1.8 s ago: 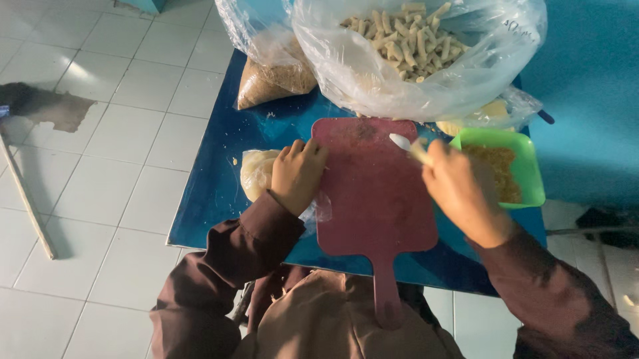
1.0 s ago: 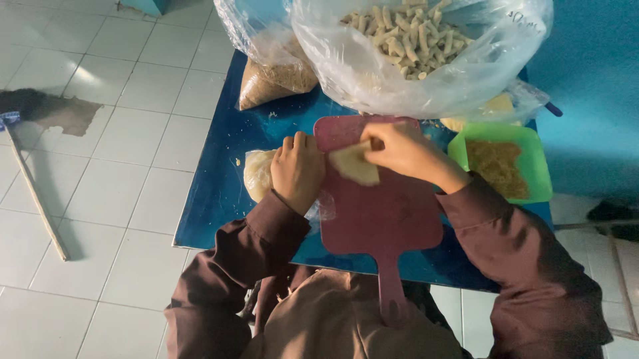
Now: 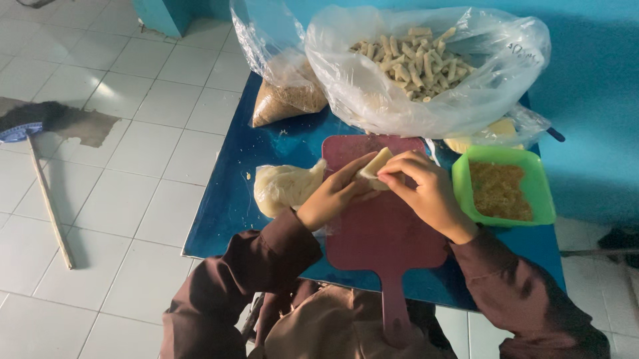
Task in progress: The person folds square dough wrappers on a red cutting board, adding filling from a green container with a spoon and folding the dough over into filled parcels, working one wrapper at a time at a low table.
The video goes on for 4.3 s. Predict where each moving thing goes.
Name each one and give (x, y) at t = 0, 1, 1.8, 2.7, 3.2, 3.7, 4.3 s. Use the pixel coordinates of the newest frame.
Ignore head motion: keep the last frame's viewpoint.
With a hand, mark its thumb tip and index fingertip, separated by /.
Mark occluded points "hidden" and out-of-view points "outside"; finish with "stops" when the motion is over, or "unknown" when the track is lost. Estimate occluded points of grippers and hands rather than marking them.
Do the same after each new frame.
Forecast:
stack of dough wrappers: (375, 169) (372, 168) (370, 166) (369, 173) (371, 182) (345, 163) (342, 161)
thin dough wrapper: hidden hidden hidden hidden hidden (404, 149) (371, 165)
left hand: (363, 180)/(376, 155) (367, 182)/(375, 155) (369, 183)/(373, 159) (373, 191)/(373, 166) (373, 186)/(376, 176) (339, 163)/(345, 151) (337, 160)/(341, 147)
right hand: (382, 179)/(383, 171) (387, 185)/(385, 177) (386, 183)/(387, 172) (377, 194)/(382, 178) (394, 175)/(394, 170) (420, 146)/(418, 141) (383, 177)/(381, 169)

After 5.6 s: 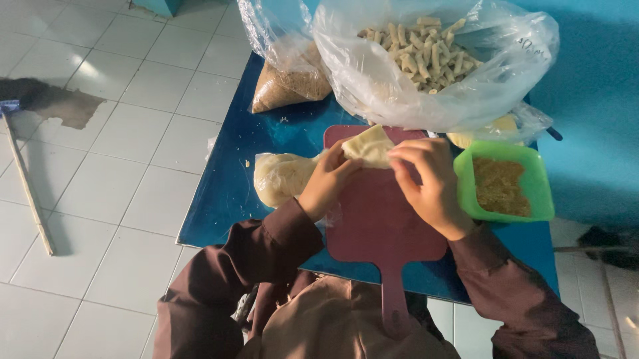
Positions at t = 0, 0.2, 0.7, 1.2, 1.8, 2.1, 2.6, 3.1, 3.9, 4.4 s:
stack of dough wrappers: (367, 149) (372, 151) (370, 157) (368, 171) (341, 160) (351, 178) (354, 195) hidden hidden hidden
thin dough wrapper: hidden hidden hidden (390, 171) (391, 138) (373, 157) (383, 178) (376, 157) stops
left hand: (358, 159)/(365, 144) (368, 168)/(369, 144) (371, 171)/(370, 151) (367, 174)/(362, 157) (326, 145)/(341, 136) (349, 153)/(366, 155) (374, 174)/(377, 163) (365, 164)/(364, 157) (363, 169)/(364, 165) (363, 169)/(364, 165)
right hand: (396, 161)/(396, 154) (377, 171)/(383, 159) (382, 168)/(386, 161) (393, 159)/(390, 160) (402, 141)/(402, 140) (386, 169)/(386, 161) (394, 172)/(390, 165) (393, 172)/(386, 160) (382, 156)/(389, 153) (382, 156)/(388, 154)

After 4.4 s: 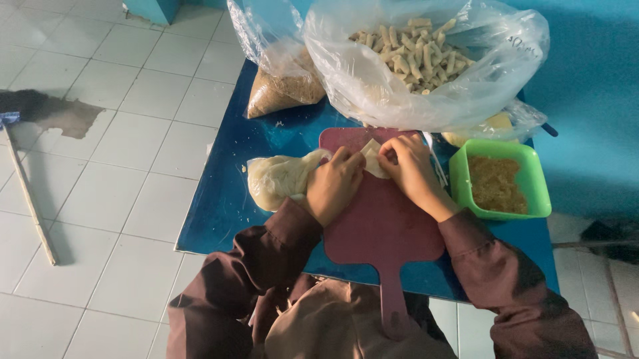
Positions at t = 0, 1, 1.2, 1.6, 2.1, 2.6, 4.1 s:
thin dough wrapper: (374, 162) (375, 159) (377, 167) (384, 188) (385, 191) (382, 194) (380, 150)
left hand: (361, 171)/(361, 166) (364, 167)/(362, 164) (365, 174)/(366, 169) (371, 192)/(367, 188) (377, 187)/(368, 183) (373, 190)/(364, 185) (366, 149)/(360, 141)
right hand: (380, 157)/(385, 155) (384, 158)/(387, 148) (387, 167)/(388, 155) (394, 162)/(398, 158) (380, 145)/(386, 141) (383, 138)/(388, 127) (397, 147)/(398, 142)

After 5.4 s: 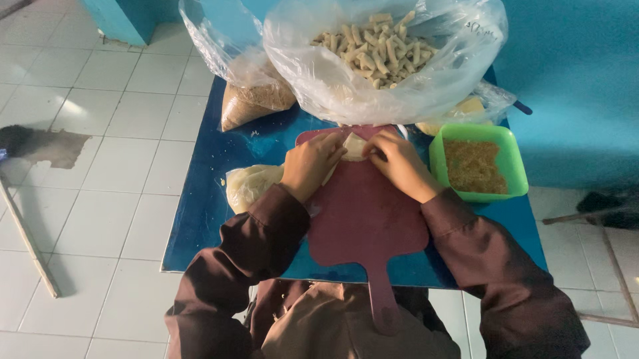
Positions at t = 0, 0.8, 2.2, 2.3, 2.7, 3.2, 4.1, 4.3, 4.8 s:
left hand: (345, 150)/(337, 146) (346, 150)/(333, 151) (345, 169)/(356, 155) (346, 168)/(356, 154) (347, 168)/(356, 155) (348, 169)/(356, 156) (350, 167)/(362, 150) stops
right hand: (371, 157)/(369, 152) (364, 161)/(366, 154) (371, 150)/(378, 142) (373, 151)/(379, 142) (369, 153)/(377, 146) (370, 153)/(378, 147) (373, 147)/(380, 143) (376, 141)/(380, 136) (377, 155)/(380, 143)

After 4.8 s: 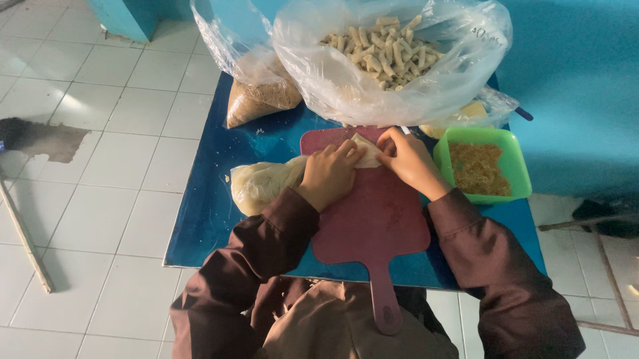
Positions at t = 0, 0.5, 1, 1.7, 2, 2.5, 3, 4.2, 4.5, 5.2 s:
stack of dough wrappers: hidden (348, 155) (362, 146) (359, 149) (354, 145) (353, 138) (343, 155) hidden hidden hidden
left hand: (352, 168)/(363, 150) (345, 157)/(355, 118) (353, 151)/(359, 144) (358, 153)/(360, 136) (351, 146)/(356, 133) (363, 157)/(356, 134) (338, 149)/(354, 138) (346, 143)/(345, 139) (347, 159)/(353, 153) (348, 163)/(353, 159)
right hand: (379, 157)/(382, 145) (366, 155)/(365, 142) (372, 145)/(376, 138) (377, 143)/(370, 140) (375, 156)/(372, 147) (371, 154)/(371, 149) (396, 132)/(388, 138) (374, 146)/(376, 140) (378, 159)/(374, 152) (380, 160)/(378, 155)

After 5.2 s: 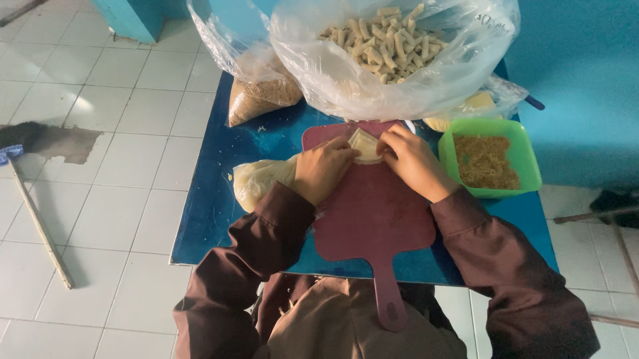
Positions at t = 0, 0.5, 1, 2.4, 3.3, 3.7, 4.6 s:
stack of dough wrappers: hidden (338, 159) (368, 153) (343, 166) hidden hidden hidden
thin dough wrapper: hidden hidden hidden (391, 149) (365, 152) stops
left hand: (353, 158)/(358, 154) (342, 129)/(350, 130) (360, 151)/(370, 145) (346, 122)/(358, 139) (359, 166)/(356, 163) (350, 168)/(349, 162) (346, 162)/(345, 156)
right hand: (385, 155)/(382, 150) (363, 169)/(358, 153) (380, 143)/(382, 129) (406, 124)/(396, 130) (387, 160)/(384, 156) stops

